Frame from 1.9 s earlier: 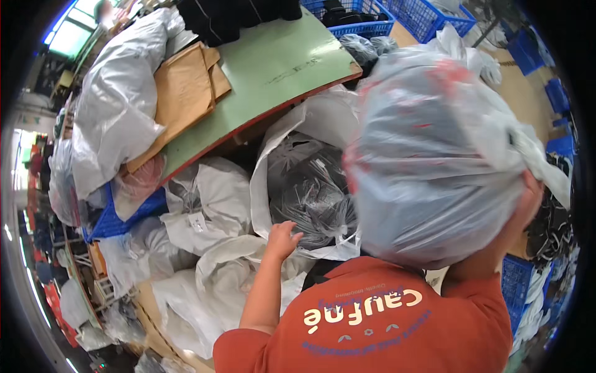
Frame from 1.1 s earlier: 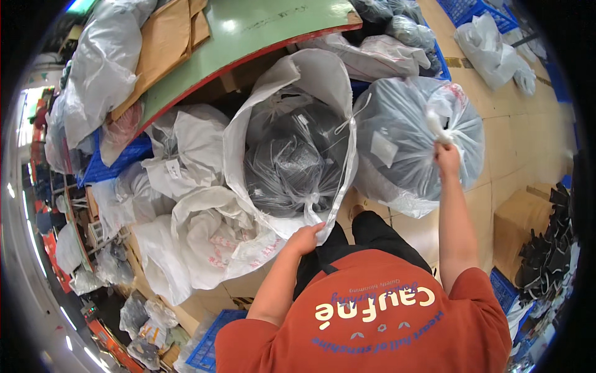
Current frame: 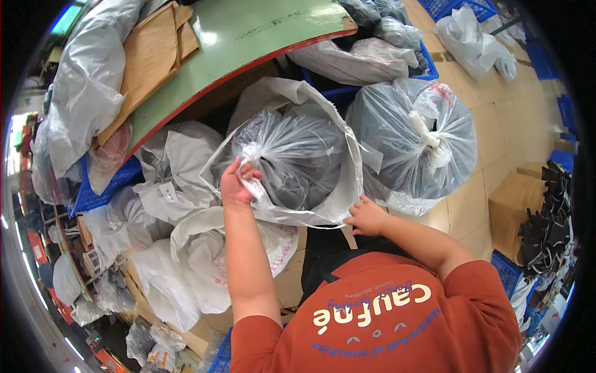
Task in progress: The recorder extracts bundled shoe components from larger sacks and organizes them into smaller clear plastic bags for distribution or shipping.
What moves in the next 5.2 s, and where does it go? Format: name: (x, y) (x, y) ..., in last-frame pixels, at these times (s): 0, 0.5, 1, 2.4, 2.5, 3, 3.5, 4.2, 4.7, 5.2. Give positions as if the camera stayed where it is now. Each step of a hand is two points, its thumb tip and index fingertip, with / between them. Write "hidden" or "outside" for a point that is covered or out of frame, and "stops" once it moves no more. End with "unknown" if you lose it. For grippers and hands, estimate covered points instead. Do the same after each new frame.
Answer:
clear plastic bag of black shoe parts: (289, 159) (291, 160) (284, 159) (286, 167) (281, 169) (298, 166) (316, 157) (300, 166) (297, 204) (303, 194)
banded stack of black shoe pieces: hidden hidden hidden hidden hidden hidden hidden (321, 198) (320, 168) (322, 189)
left hand: (236, 159)/(242, 163) (271, 176)/(275, 178) (266, 151)/(268, 155) (245, 211)/(236, 214) (231, 214)/(224, 216) (270, 168)/(264, 162) (286, 156)/(269, 150) (317, 181)/(318, 167) (304, 193)/(311, 162) (317, 186)/(299, 166)
right hand: (353, 236)/(349, 223) (308, 190)/(306, 174) (282, 155)/(286, 141) (343, 152)/(339, 143) (343, 142)/(339, 132) (351, 102)/(343, 104) (375, 100)/(361, 99) (333, 189)/(324, 169) (341, 156)/(325, 164) (329, 173)/(324, 162)

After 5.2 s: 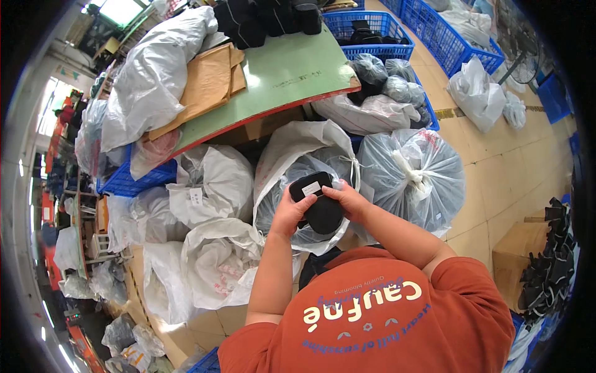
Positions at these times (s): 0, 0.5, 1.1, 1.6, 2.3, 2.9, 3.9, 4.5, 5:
clear plastic bag of black shoe parts: (300, 196) (305, 197) (307, 196) (307, 195) (307, 195) (307, 197) (300, 185) (308, 186) (311, 177)
banded stack of black shoe pieces: (318, 202) (317, 198) (317, 192) (317, 191) (315, 191) (320, 190) hidden hidden hidden
left hand: (313, 197)/(303, 184) (289, 187)/(312, 184) (286, 181)/(314, 178) unknown
right hand: (323, 188)/(322, 184) (325, 184)/(327, 184) (327, 179)/(328, 180) (327, 178)/(330, 180) (326, 178)/(329, 178) (346, 177)/(343, 176) (287, 235)/(273, 210) (304, 213)/(301, 208) (299, 201)/(296, 195)

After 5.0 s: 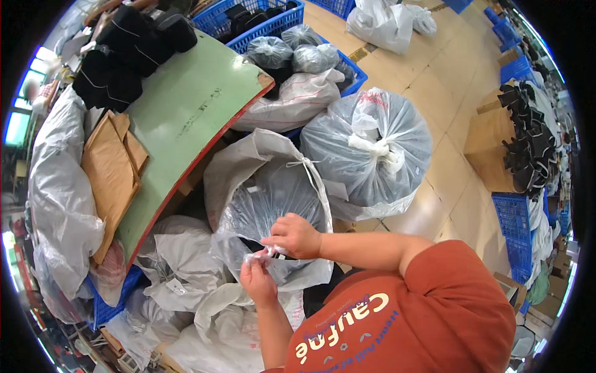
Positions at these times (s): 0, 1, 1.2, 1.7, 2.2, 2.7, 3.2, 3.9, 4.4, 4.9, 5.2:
clear plastic bag of black shoe parts: (272, 214) (259, 236) (277, 227) (271, 228) (258, 227) (255, 222) (258, 221) (258, 222) (251, 227) (253, 222) (259, 218)
left hand: (251, 257)/(259, 252) (187, 269)/(188, 272) (231, 261)/(228, 249) (231, 249)/(231, 243) (262, 241)/(248, 225) (260, 227)/(261, 217) (263, 224)/(248, 207) (257, 252)/(247, 242) (251, 279)/(248, 280) (261, 237)/(263, 230) (261, 242)/(261, 237)
right hand: (278, 249)/(271, 245) (290, 245)/(301, 258) (261, 249)/(267, 247) (263, 243)/(265, 245) (258, 236)/(260, 230) (258, 234)/(254, 235) (252, 257)/(245, 249) (261, 247)/(261, 240) (261, 245)/(262, 245) (260, 233)/(258, 231) (269, 242)/(267, 241)

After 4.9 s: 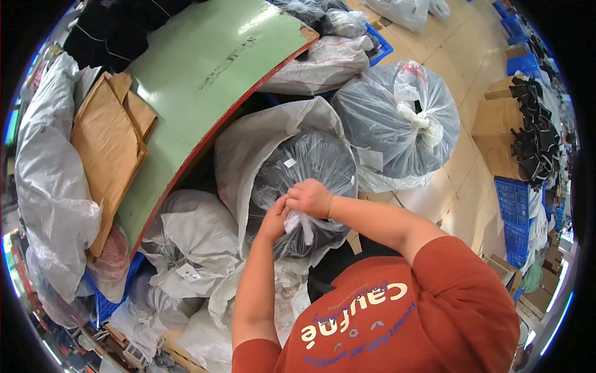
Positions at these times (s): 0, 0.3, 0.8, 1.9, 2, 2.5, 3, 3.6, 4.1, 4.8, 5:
white woven sack: (286, 175) (286, 175) (286, 175) (293, 193) (294, 191) (284, 202) (273, 212) (273, 212) (307, 185) (264, 216) (260, 209)
clear plastic bag of black shoe parts: (303, 191) (307, 188) (305, 189) (507, 159) (516, 175) (449, 198) (409, 203) stops
large whitish plastic bag with sticker: hidden hidden hidden (278, 188) (278, 188) (278, 188) (282, 189) (286, 191) (270, 246) (314, 354) (334, 331)
left hand: (294, 209)/(295, 201) (295, 214)/(295, 209) (280, 224)/(281, 223) (232, 222)/(210, 214) (240, 219)/(222, 210) (231, 161)/(211, 152) unknown
right hand: (297, 205)/(295, 203) (306, 214)/(303, 213) (306, 215)/(305, 209) (549, 203)/(555, 195) (548, 203)/(552, 197) (470, 205)/(473, 205) (424, 208)/(423, 209) (357, 202)/(363, 176) (374, 183)/(369, 177) (370, 213)/(364, 210) (357, 227)/(350, 226)

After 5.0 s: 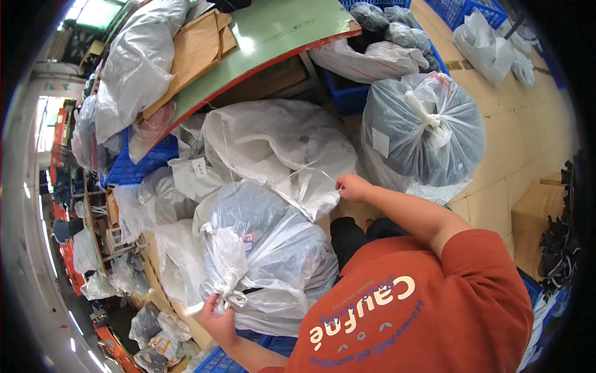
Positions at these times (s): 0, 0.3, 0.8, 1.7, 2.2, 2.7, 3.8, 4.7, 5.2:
white woven sack: (281, 154) (282, 152) (285, 163) (303, 159) (306, 164) (314, 160) (317, 133) (323, 139) (325, 151)
large whitish plastic bag with sticker: (265, 259) (263, 264) (243, 267) (234, 198) stops
clear plastic bag of labelled black bundles: hidden hidden hidden (317, 142) (317, 142) (317, 142) (313, 149) (329, 155) (327, 154)
left hand: (227, 312)/(214, 297) (231, 327)/(218, 314) (192, 321)/(176, 312) (236, 218)/(227, 203) (274, 199)/(275, 201) (297, 168)/(293, 157) (308, 174)/(301, 178) (330, 173)/(328, 174) (288, 177)/(286, 171)
right hand: (343, 191)/(338, 189) (336, 190)/(335, 187) (300, 173)/(304, 164) (322, 107)/(330, 103) (335, 101)/(338, 94) (335, 95)/(339, 89) (359, 89)/(359, 82) (344, 96)/(344, 92) (371, 100)/(371, 91)

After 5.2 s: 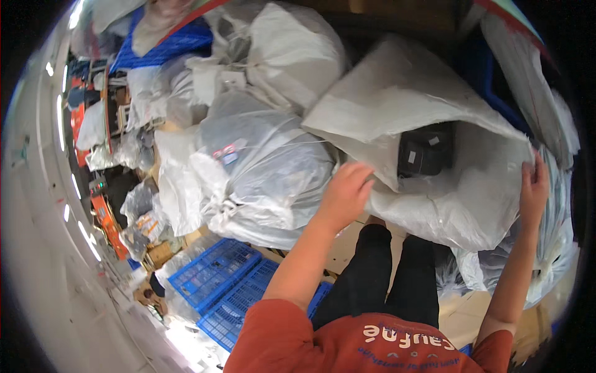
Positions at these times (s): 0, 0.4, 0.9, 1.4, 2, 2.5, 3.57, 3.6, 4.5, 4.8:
white woven sack: (424, 149) (422, 143) (426, 136) stops
large whitish plastic bag with sticker: (265, 173) (256, 178) (249, 183) (231, 194) (233, 198) (244, 211) (263, 198) (264, 196) (212, 223) (212, 223)
banded stack of wide black shoe pieces: hidden hidden hidden hidden hidden hidden (315, 193) (316, 192) (261, 217) (261, 207)
left hand: (366, 182)/(368, 170) (235, 206)/(220, 197) (253, 205)/(242, 194) (258, 207)/(245, 198) (240, 255)/(228, 242) (241, 290)/(244, 283) (316, 190)/(291, 168) (319, 191)/(294, 169) (244, 230)/(242, 184) (234, 205)/(241, 166)
right hand: (526, 166)/(532, 153) (493, 183)/(505, 162) (254, 207)/(250, 200) (247, 218)/(247, 212) (251, 147)/(247, 140) (278, 188)/(257, 180) (350, 245)/(346, 239) (350, 245)/(345, 238) (255, 224)/(283, 152) (256, 203)/(284, 137)

